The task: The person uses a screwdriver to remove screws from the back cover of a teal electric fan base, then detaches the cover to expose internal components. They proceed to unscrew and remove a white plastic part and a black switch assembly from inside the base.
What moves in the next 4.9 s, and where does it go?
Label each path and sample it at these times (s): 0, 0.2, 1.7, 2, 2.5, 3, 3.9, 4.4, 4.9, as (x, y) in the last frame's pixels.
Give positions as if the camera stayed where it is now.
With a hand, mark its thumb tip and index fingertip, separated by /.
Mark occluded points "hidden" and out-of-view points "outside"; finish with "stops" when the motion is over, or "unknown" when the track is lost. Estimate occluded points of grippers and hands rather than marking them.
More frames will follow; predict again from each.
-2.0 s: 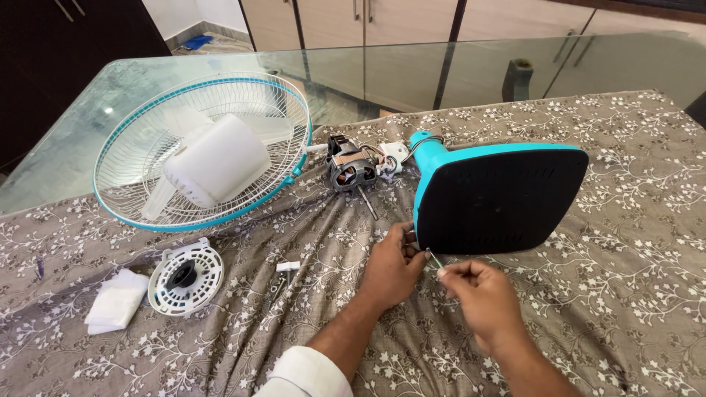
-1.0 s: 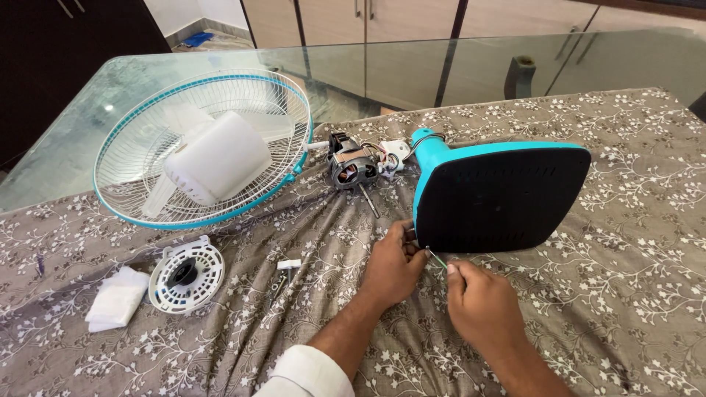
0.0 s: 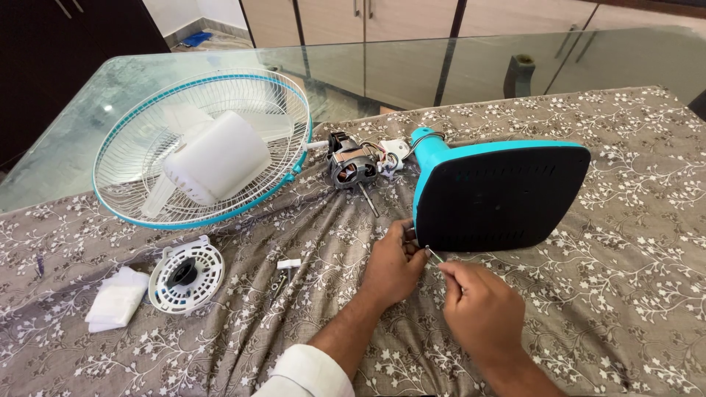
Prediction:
green-handled screwdriver: (439, 259) (439, 259) (456, 279) (460, 275) (455, 280) (457, 276) (457, 277) (452, 253) (446, 245)
right hand: (448, 273)/(444, 267) (452, 274)/(441, 272) (445, 275)/(458, 277) (447, 276)/(465, 268) (443, 279)/(453, 276) (449, 278)/(463, 270) (451, 276)/(465, 261) (467, 262)/(463, 252) (474, 252)/(456, 239)

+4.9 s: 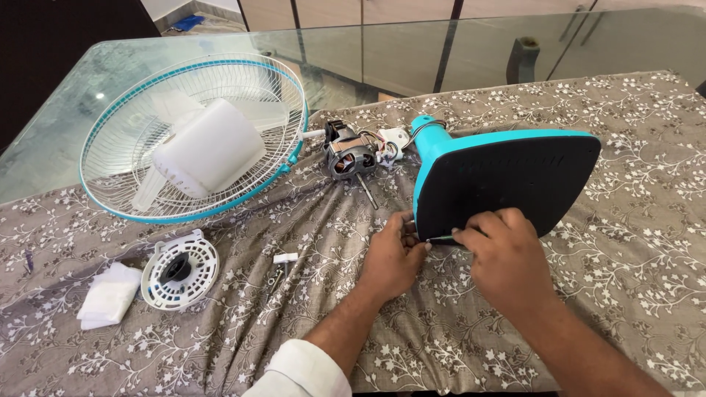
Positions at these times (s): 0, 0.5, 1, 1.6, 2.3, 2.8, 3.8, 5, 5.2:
green-handled screwdriver: (447, 238) (447, 237) (460, 253) (436, 284) (453, 279) (447, 263) hidden hidden (502, 306)
left hand: (427, 246)/(417, 218) (426, 246)/(418, 220) (425, 245)/(418, 214) (425, 244)/(414, 217) (425, 244)/(415, 217) (428, 243)/(417, 216) (413, 238)/(419, 215) stops
right hand: (476, 245)/(458, 232) (473, 243)/(456, 232) (466, 262)/(464, 248) (429, 285)/(428, 291) (460, 261)/(433, 271) (450, 270)/(456, 279) (434, 258)/(441, 250) (435, 248)/(439, 240) (429, 249)/(434, 252)

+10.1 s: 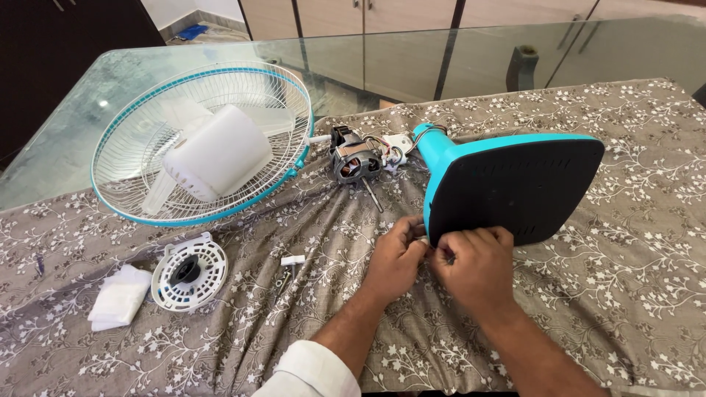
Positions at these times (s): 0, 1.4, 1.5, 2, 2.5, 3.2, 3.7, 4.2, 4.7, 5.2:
left hand: (421, 242)/(427, 221) (420, 240)/(426, 221) (420, 241)/(426, 220) (423, 241)/(426, 220) (432, 251)/(423, 223) (435, 251)/(424, 222) (437, 251)/(425, 221) (423, 245)/(421, 220) stops
right hand: (438, 248)/(445, 253) (435, 251)/(445, 258) (435, 249)/(443, 253) (435, 251)/(443, 254) (451, 257)/(454, 252) (438, 248)/(446, 263) (438, 249)/(446, 256) (440, 246)/(446, 247) (440, 249)/(446, 250) (442, 244)/(448, 239)

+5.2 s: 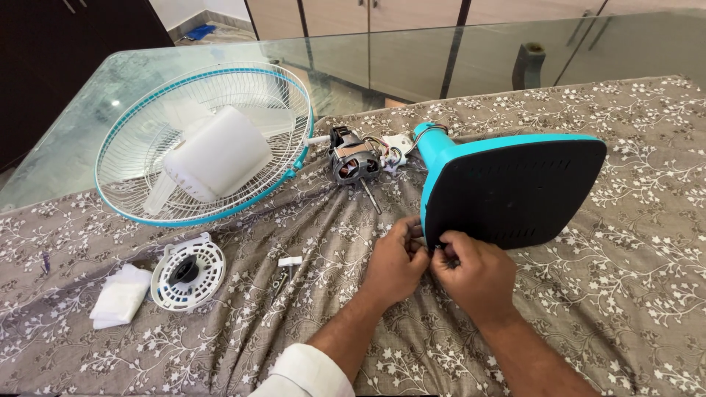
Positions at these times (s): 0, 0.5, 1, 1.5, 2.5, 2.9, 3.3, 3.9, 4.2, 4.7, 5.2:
green-handled screwdriver: hidden hidden hidden hidden hidden hidden (477, 305) (458, 317) (429, 262) (350, 258) (350, 258)
left hand: (423, 248)/(420, 221) (422, 250)/(422, 222) (421, 251)/(415, 214) (416, 241)/(388, 206) (283, 290)/(279, 278) (265, 284)/(256, 280) (400, 321)/(394, 310) (428, 326)/(424, 301) (378, 281)/(384, 279) (335, 272)/(333, 246) (407, 271)/(392, 227)
right hand: (438, 246)/(444, 241) (437, 251)/(445, 253) (437, 256)/(445, 252) (431, 272)/(441, 269) (420, 278)/(430, 280) (433, 260)/(440, 266) (442, 281)/(456, 276) (446, 318)/(444, 299) (444, 306)/(459, 254) (455, 297)/(464, 271) (452, 296)/(463, 270)

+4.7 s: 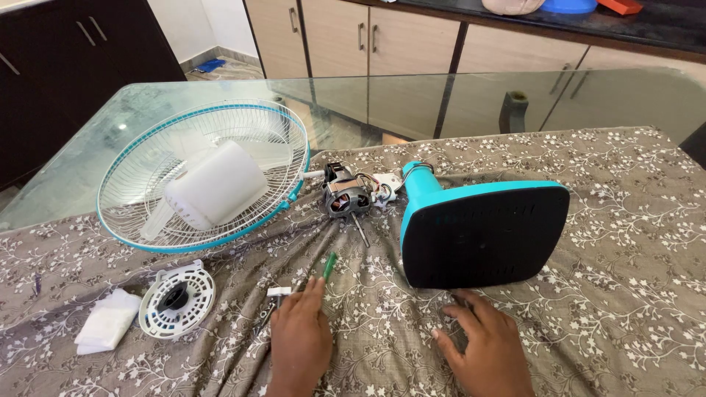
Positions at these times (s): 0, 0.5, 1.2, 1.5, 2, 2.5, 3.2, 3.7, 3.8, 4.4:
black base cover: (484, 237) (484, 237) (491, 236) (494, 235) (500, 229) (518, 240) (543, 330) (542, 331) (545, 325) (570, 292)
teal fan base with motor: (432, 194) (432, 194) (427, 184) (427, 184) (431, 192) (466, 204) (478, 224) (446, 238) (434, 247) (435, 250)
left hand: (320, 304)/(320, 278) (389, 304)/(375, 260) (415, 261)/(413, 199) (410, 264)/(414, 200) (424, 277)/(413, 206) (429, 305)/(410, 203) (421, 268)/(394, 210) (367, 241)/(372, 231) (357, 250)/(361, 238) (357, 267)/(362, 251)
right hand: (437, 332)/(447, 306) (434, 331)/(445, 305) (431, 255)/(427, 197) (423, 250)/(427, 199) (422, 249)/(423, 208) (426, 276)/(439, 248) (519, 372)/(521, 367) (495, 388)/(511, 360) (496, 390)/(511, 357) (558, 366)/(576, 336)

